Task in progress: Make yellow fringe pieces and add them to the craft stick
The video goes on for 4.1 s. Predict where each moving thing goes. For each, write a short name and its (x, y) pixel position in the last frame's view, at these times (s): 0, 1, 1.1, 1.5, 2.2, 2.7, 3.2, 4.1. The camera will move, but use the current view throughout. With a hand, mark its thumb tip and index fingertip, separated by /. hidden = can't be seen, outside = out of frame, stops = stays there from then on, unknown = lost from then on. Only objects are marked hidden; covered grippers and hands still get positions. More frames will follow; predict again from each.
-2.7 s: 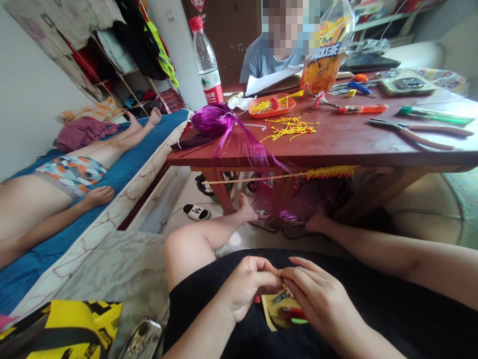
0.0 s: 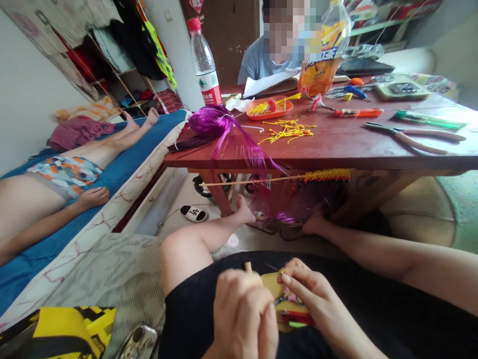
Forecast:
small yellow fringe piece: (282, 273) (279, 283) (279, 285) (281, 291) (283, 291) (282, 292) (282, 296) (284, 292)
left hand: (266, 293)/(274, 292) (270, 292)/(271, 294) (269, 283)/(271, 292) (277, 285)/(277, 308) (284, 287)/(278, 296) (277, 284)/(280, 306) (278, 280)/(279, 303) (288, 289)/(276, 301)
right hand: (282, 273)/(285, 295) (290, 288)/(281, 287) (292, 294)/(280, 287) (294, 292)/(284, 302) (299, 305)/(280, 295) (280, 291)/(284, 307) (282, 295)/(284, 309) (297, 302)/(280, 297)

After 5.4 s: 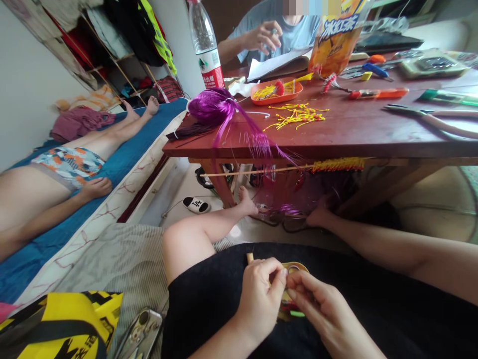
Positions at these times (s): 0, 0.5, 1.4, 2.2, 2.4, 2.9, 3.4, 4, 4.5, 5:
green-handled hook tool: (297, 314) (297, 314) (297, 314) (297, 314) (297, 314) (297, 314) (297, 314) (297, 314) (310, 316) (325, 318)
small yellow fringe piece: (287, 280) (286, 286) (290, 286) (288, 287) (285, 287) (286, 288) (285, 288) (277, 274) (276, 282) (273, 304)
left hand: (285, 270)/(285, 289) (287, 280)/(281, 298) (294, 287)/(279, 300) (289, 283)/(279, 305) (288, 278)/(276, 298) (288, 289)/(278, 310) (284, 280)/(273, 301) (266, 262)/(262, 279) (266, 269)/(264, 288) (265, 284)/(266, 306)
right hand: (287, 288)/(288, 300) (289, 293)/(290, 301) (309, 306)/(287, 296) (287, 290)/(292, 301) (286, 292)/(288, 300) (285, 293)/(293, 306) (284, 294)/(285, 299) (294, 289)/(287, 290) (302, 306)/(289, 305) (311, 306)/(299, 303)

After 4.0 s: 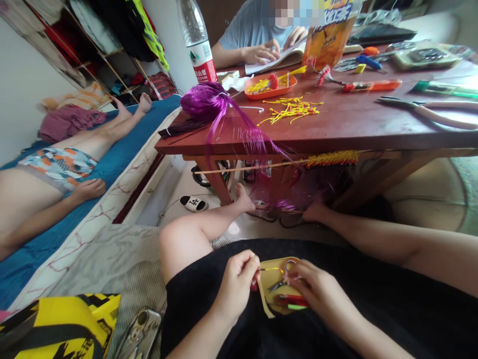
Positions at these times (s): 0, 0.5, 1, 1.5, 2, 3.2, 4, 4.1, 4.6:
green-handled hook tool: (296, 307) (308, 311) (321, 316) hidden (321, 307) hidden outside outside hidden
small yellow fringe piece: (273, 268) (272, 276) (269, 299) outside outside outside (280, 355) (280, 352) outside
left hand: (262, 257)/(258, 275) (263, 264)/(260, 283) (262, 279)/(263, 301) outside outside outside outside outside outside
right hand: (291, 282)/(284, 283) (299, 299)/(286, 298) (307, 298)/(295, 296) outside (305, 281)/(305, 282) outside outside/(289, 358) outside/(289, 358) outside

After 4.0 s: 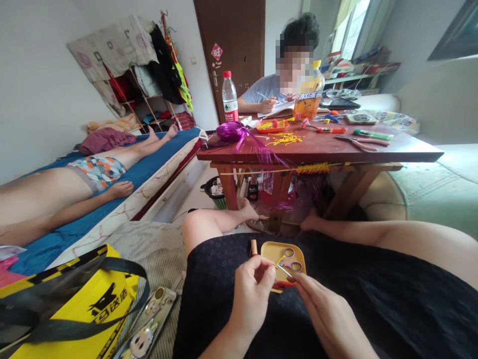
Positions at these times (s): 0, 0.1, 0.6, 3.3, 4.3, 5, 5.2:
wooden spool of red thread: (254, 248) (254, 248) (254, 248) hidden (290, 297) outside outside
green-handled hook tool: (288, 273) (287, 272) (291, 262) (316, 330) (309, 295) (295, 314) (294, 312)
small yellow fringe piece: (279, 262) (279, 260) (287, 274) hidden hidden hidden hidden
left hand: (276, 267)/(278, 275) (276, 267)/(279, 275) (287, 280)/(295, 290) (308, 350)/outside (304, 302)/(306, 317) outside outside
right hand: (301, 286)/(286, 281) (302, 285)/(286, 282) (294, 272)/(285, 272) (292, 331)/(318, 349) (315, 287)/(322, 308) (291, 318)/(308, 333) (290, 315)/(302, 322)

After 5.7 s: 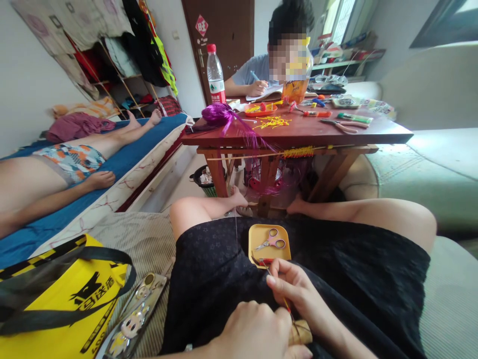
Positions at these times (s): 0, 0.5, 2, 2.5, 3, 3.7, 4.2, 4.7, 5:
wooden spool of red thread: (298, 333) (235, 246) (238, 230) stops
green-handled hook tool: (270, 273) (350, 225) (306, 207) (287, 231) (268, 255) stops
small pink-handled scissors: (270, 240) (270, 240) (270, 240) (270, 240) (273, 244) hidden hidden (270, 253) (268, 251)
small yellow fringe piece: hidden (339, 225) (296, 233) (252, 228) (248, 233) (265, 246) (262, 242) stops
left hand: (310, 354)/(281, 333) (237, 221)/(243, 229) (288, 238)/(287, 234) (246, 221)/(240, 232) (247, 228)/(245, 241) (263, 240)/(258, 253) (263, 235)/(258, 248) (259, 237)/(257, 246) (258, 240)/(257, 248)
right hand: (267, 276)/(277, 283) (343, 208)/(349, 227) (300, 216)/(305, 234) (270, 254)/(272, 254) (288, 243)/(284, 244) (266, 243)/(277, 238) (271, 239)/(283, 236) (268, 272)/(273, 274) (267, 272)/(268, 274)

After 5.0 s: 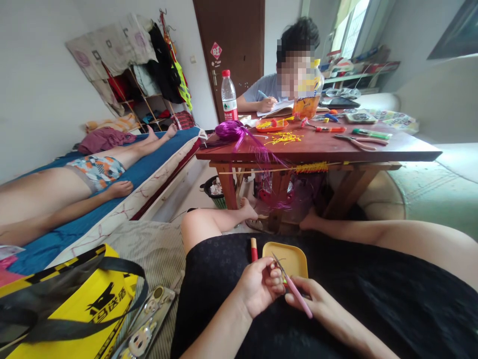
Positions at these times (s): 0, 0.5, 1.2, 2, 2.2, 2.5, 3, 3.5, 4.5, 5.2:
small pink-handled scissors: (293, 285) (291, 285) (286, 274) (278, 271) (284, 263) stops
red lighter: (281, 286) (281, 286) (281, 286) (281, 286) (280, 284) (277, 281) (298, 258) (300, 262) hidden hidden
small yellow fringe piece: (277, 260) (276, 261) (266, 251) (252, 238) (254, 240) (255, 241) (277, 261) (277, 265) (286, 274) (279, 271)
right hand: (284, 296)/(284, 298) (284, 298)/(283, 300) (278, 270)/(288, 292) (283, 273)/(285, 268) (276, 285)/(279, 281) (274, 279)/(276, 274) (286, 264)/(281, 262) (280, 266)/(279, 268) unknown

